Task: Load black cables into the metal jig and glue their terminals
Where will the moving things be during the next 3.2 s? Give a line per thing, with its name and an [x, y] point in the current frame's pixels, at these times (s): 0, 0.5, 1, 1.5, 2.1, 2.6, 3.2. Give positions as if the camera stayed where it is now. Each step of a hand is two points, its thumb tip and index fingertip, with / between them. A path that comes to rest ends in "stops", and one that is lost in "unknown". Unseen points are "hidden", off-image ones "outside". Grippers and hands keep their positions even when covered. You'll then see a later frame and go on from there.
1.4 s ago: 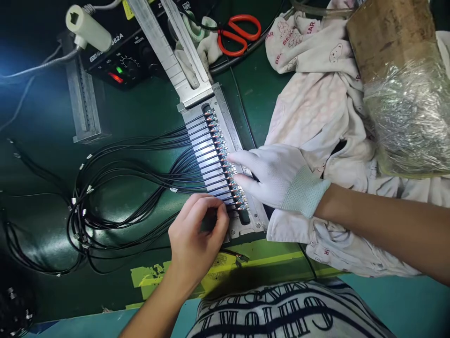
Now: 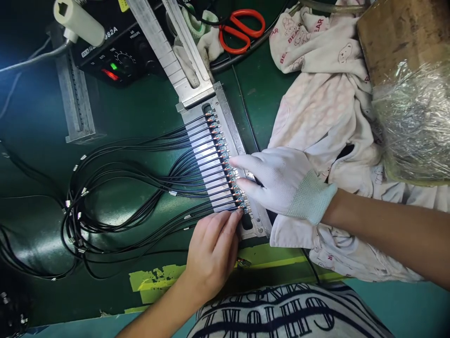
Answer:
black cable with metal terminal: [163, 237] [162, 238] [154, 247] [155, 242] stops
left hand: [229, 229]/[241, 213] [224, 231]/[236, 214] [222, 245]/[232, 226] [220, 264]/[227, 258] [213, 243]/[227, 224] [216, 239]/[231, 223] [220, 240]/[235, 222]

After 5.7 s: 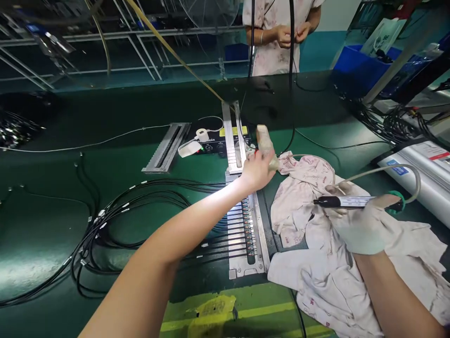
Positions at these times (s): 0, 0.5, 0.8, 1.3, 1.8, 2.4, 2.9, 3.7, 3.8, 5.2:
black glue syringe with white label: hidden [301, 191] [281, 191] [275, 186] [276, 184] [273, 182] [278, 188] [278, 202] [278, 202] hidden
plastic-wrapped cardboard holder: [266, 148] [276, 149] stops
left hand: [273, 169]/[271, 150] [226, 259]/[236, 249] [227, 271]/[238, 256] [229, 269]/[238, 256] [230, 255]/[236, 236] [229, 247]/[238, 234] [237, 236]/[239, 214] [238, 232]/[240, 213] stops

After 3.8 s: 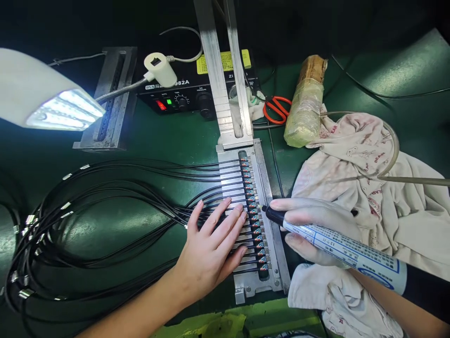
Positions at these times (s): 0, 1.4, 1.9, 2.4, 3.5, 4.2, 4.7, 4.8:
black glue syringe with white label: [355, 253] hidden hidden [354, 249] hidden hidden hidden [369, 265]

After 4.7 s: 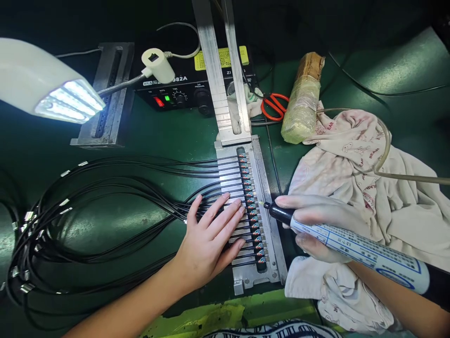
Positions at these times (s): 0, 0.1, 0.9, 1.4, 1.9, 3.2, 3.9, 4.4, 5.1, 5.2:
black glue syringe with white label: hidden [360, 252] [351, 247] [353, 246] [350, 244] [350, 244] [352, 246] [353, 248] [366, 257] [365, 260]

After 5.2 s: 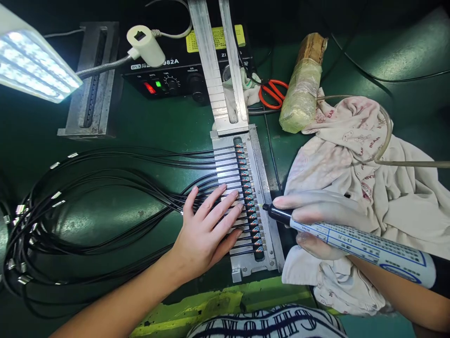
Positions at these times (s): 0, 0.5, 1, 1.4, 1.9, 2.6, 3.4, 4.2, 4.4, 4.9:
black glue syringe with white label: [363, 246] [353, 242] [355, 245] [355, 243] [354, 240] [353, 239] [355, 243] [356, 250] [355, 248] [357, 251]
right hand: [292, 232]/[293, 219] [285, 228]/[285, 216] [286, 230]/[285, 220] [288, 229]/[286, 218] [286, 227]/[285, 215] [285, 227]/[285, 214] [287, 230]/[286, 217] [288, 236]/[287, 226] [287, 235]/[286, 223] [289, 239]/[287, 227]

